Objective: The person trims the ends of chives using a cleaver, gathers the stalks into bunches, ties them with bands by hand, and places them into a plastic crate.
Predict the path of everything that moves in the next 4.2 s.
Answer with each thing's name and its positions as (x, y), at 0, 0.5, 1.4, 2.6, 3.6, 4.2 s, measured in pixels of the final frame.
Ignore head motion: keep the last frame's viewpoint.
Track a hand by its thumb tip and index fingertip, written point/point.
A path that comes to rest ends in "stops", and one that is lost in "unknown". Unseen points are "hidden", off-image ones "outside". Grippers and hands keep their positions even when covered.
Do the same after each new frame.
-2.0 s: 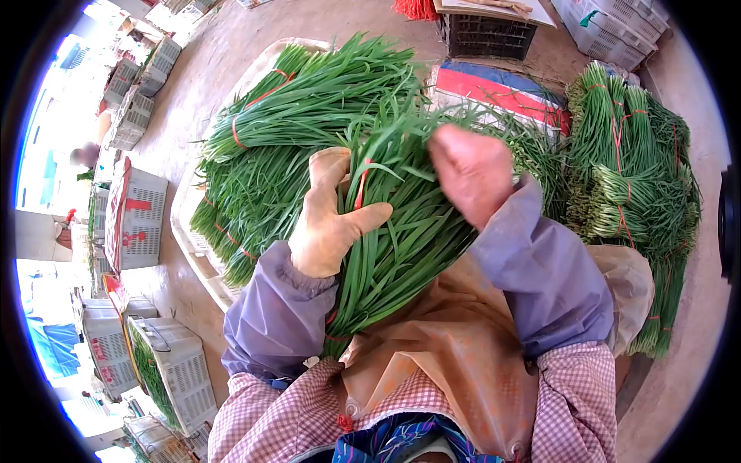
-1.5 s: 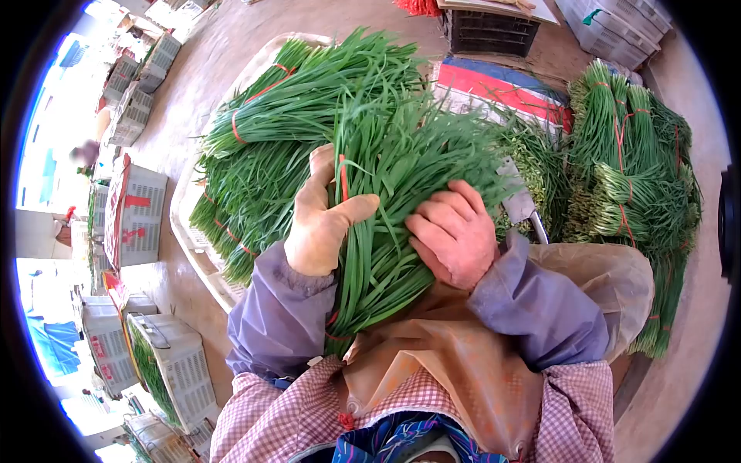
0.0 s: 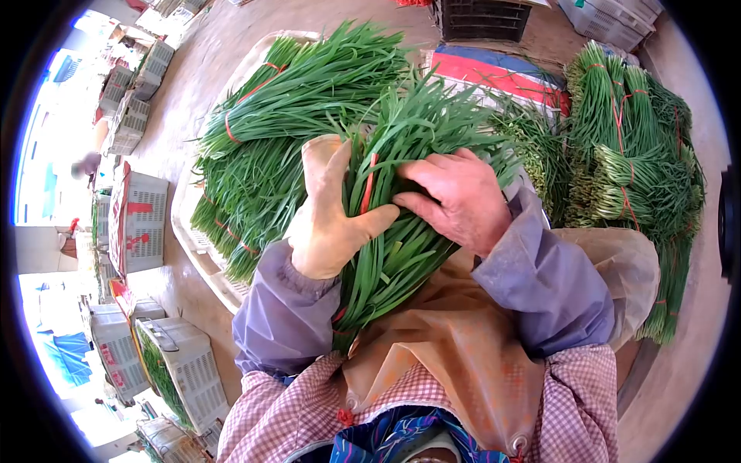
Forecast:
chive bundle with red band: (405, 208) (407, 204) (411, 210) (389, 205) (384, 215) (383, 211)
left hand: (388, 213)/(360, 137) (383, 203)/(357, 138) (394, 222)/(366, 132) (368, 215)/(326, 139) (362, 205)/(323, 141) (359, 205)/(327, 148)
right hand: (407, 193)/(410, 178) (423, 222)/(418, 208) (437, 243)/(438, 223) (400, 193)/(409, 188) (411, 248)/(403, 235) (408, 226)/(401, 216)

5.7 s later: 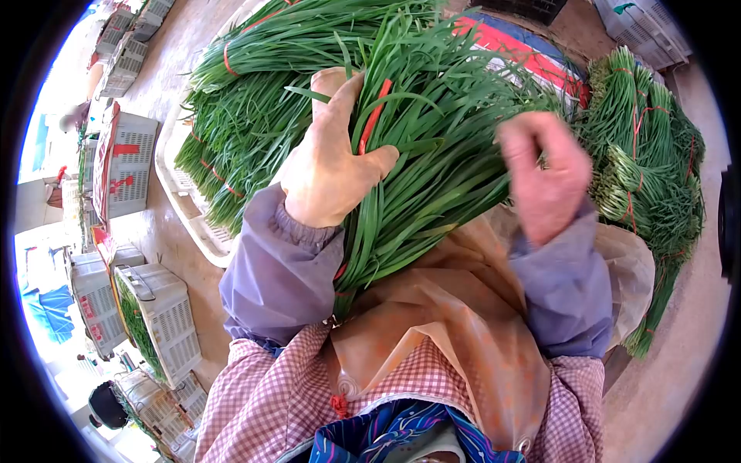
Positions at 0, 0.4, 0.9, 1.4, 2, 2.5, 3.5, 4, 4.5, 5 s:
chive bundle with red band: (417, 160) (419, 164) (412, 161) (424, 164) (386, 170) (362, 164) (402, 195) (427, 207) (423, 162) (419, 165)
left hand: (384, 149)/(361, 77) (386, 148)/(367, 75) (381, 141)/(364, 74) (389, 152)/(346, 71) (347, 162)/(306, 77) (356, 156)/(334, 100) (404, 215)/(372, 88) (364, 329)/(356, 233) (335, 230)/(318, 131) (350, 225)/(337, 133)
right hand: (503, 132)/(510, 124) (431, 241)/(449, 224) (410, 246)/(419, 233) (553, 158)/(554, 140) (409, 246)/(424, 231) (392, 216)/(411, 165) (420, 224)/(428, 156) (421, 240)/(438, 196) (522, 128)/(504, 145) (581, 197)/(587, 171)

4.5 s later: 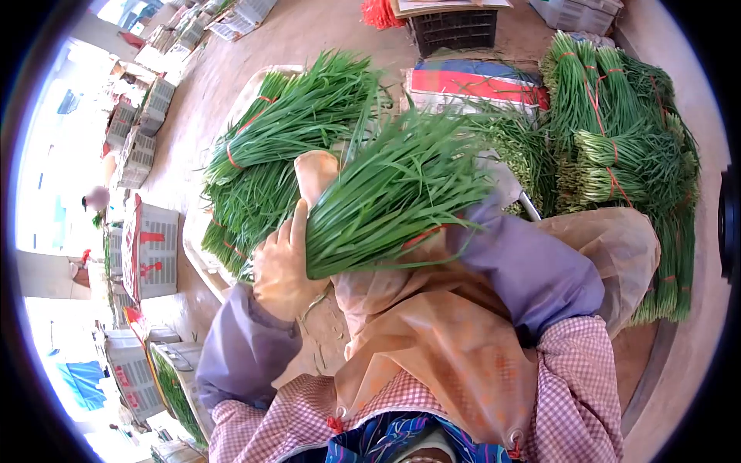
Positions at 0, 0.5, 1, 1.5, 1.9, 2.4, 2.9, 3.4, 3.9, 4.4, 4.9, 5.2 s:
chive bundle with red band: (376, 206) (373, 209) (371, 217) (343, 235) (377, 206) (371, 188) (377, 191) (356, 174) (367, 189) (258, 214) (185, 275) (182, 271)
chive bundle with red band: (289, 118) (289, 118) (289, 118) (289, 118) (289, 118) (289, 118) (289, 118) (289, 118) (289, 118) (289, 118) (271, 132) (270, 127)
left hand: (326, 270)/(298, 201) (336, 265)/(309, 199) (326, 261)/(320, 201) (359, 293)/(368, 251) (352, 256)/(312, 200) (394, 198)/(359, 154) (368, 230)/(356, 148) (371, 181)/(338, 147) (360, 207)/(350, 151) (222, 226)/(251, 179) (150, 294)/(162, 254) (155, 288)/(168, 254)
right hand: (449, 154)/(444, 174) (445, 182)/(435, 163) (528, 167)/(520, 143) (372, 263)/(342, 200) (398, 247)/(396, 182) (412, 241)/(415, 164) (400, 257)/(407, 179) (389, 246)/(404, 171) (392, 252)/(397, 175) (319, 256)/(305, 186) (258, 163)/(231, 126) (260, 143)/(233, 126)

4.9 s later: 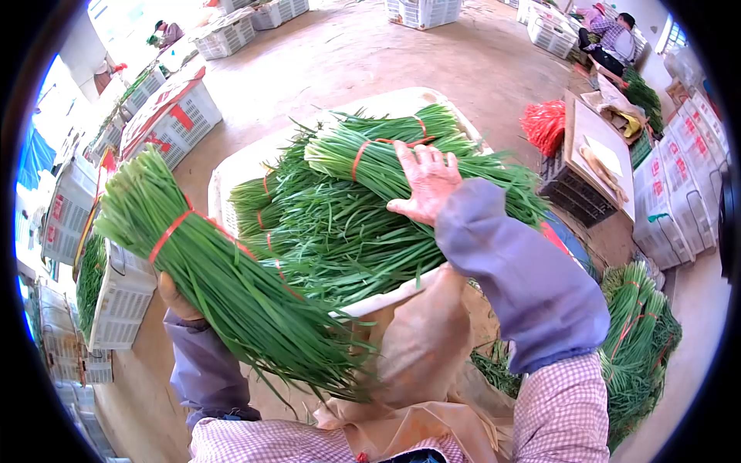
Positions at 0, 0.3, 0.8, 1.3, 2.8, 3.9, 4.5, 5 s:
chive bundle with red band: (226, 284) (218, 262) (212, 207) (235, 159) (394, 107) (391, 118) (371, 121) (371, 121)
chive bundle with red band: (417, 176) (414, 165) (440, 209) (427, 219) (427, 219) (427, 219) (427, 219) (455, 219)
left hand: (157, 276)/(203, 215) (167, 262)/(207, 214) (180, 177)/(207, 162) (241, 143)/(226, 110) (411, 113)/(396, 90) (412, 121)/(401, 99) (257, 163)/(244, 150) (396, 255)/(410, 186)
right hand: (394, 207)/(401, 141) (403, 181)/(390, 132) (434, 238)/(407, 192) (365, 124)/(373, 114) (371, 156)/(383, 141) (406, 121)/(410, 103) (437, 180)/(436, 155) (475, 352)/(477, 345)

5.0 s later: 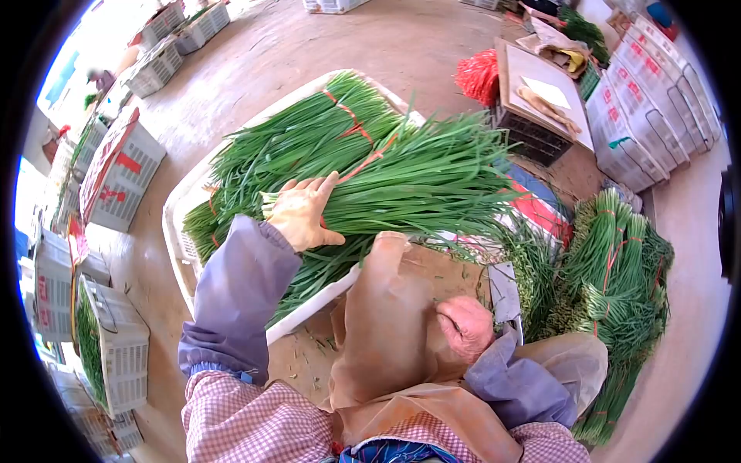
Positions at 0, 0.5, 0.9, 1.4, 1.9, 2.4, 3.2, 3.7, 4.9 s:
chive bundle with red band: (388, 191) (384, 190) (384, 188) (385, 193) (384, 198) (383, 193) (286, 152) (258, 211) (293, 204)
left hand: (335, 241)/(331, 170) (341, 242)/(340, 171) (335, 243)/(340, 172) (340, 248)/(344, 177) (344, 247)/(344, 182) (345, 251)/(346, 180) (240, 189)/(241, 116) (221, 266)/(207, 216) (275, 198)/(264, 180)
right hand: (441, 318)/(439, 312) (443, 213)/(445, 204) (417, 211)/(423, 208) (536, 261)/(537, 266) (438, 197)/(453, 205) (445, 198)/(451, 210) (502, 271)/(499, 275) (441, 314)/(438, 307) (437, 329)/(436, 323)

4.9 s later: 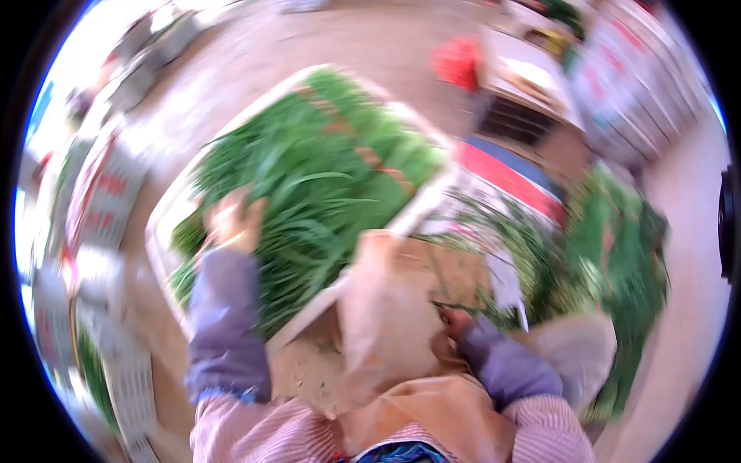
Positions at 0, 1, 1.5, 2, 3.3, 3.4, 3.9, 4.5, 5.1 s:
chive bundle with red band: (278, 208) hidden hidden hidden (248, 222) stops
chive bundle with long red tie: hidden (645, 299) (645, 299) (644, 289) (514, 262) (501, 266) (395, 297) (387, 331) (385, 401)
left hand: (259, 204)/(246, 186) (533, 326)/(551, 299) (562, 340)/(571, 319) (548, 342)/(550, 321) (547, 274)/(513, 206) (537, 285)/(488, 205) (416, 370)/(386, 322) (273, 433)/(261, 411) (398, 430)/(312, 394)
right hand: (438, 323)/(437, 317) (595, 377)/(592, 375) (568, 316)/(562, 311) (652, 291)/(665, 293) (579, 294)/(574, 262) (582, 280)/(580, 244) (451, 326)/(462, 285) (443, 332)/(436, 306) (420, 381)/(396, 367)

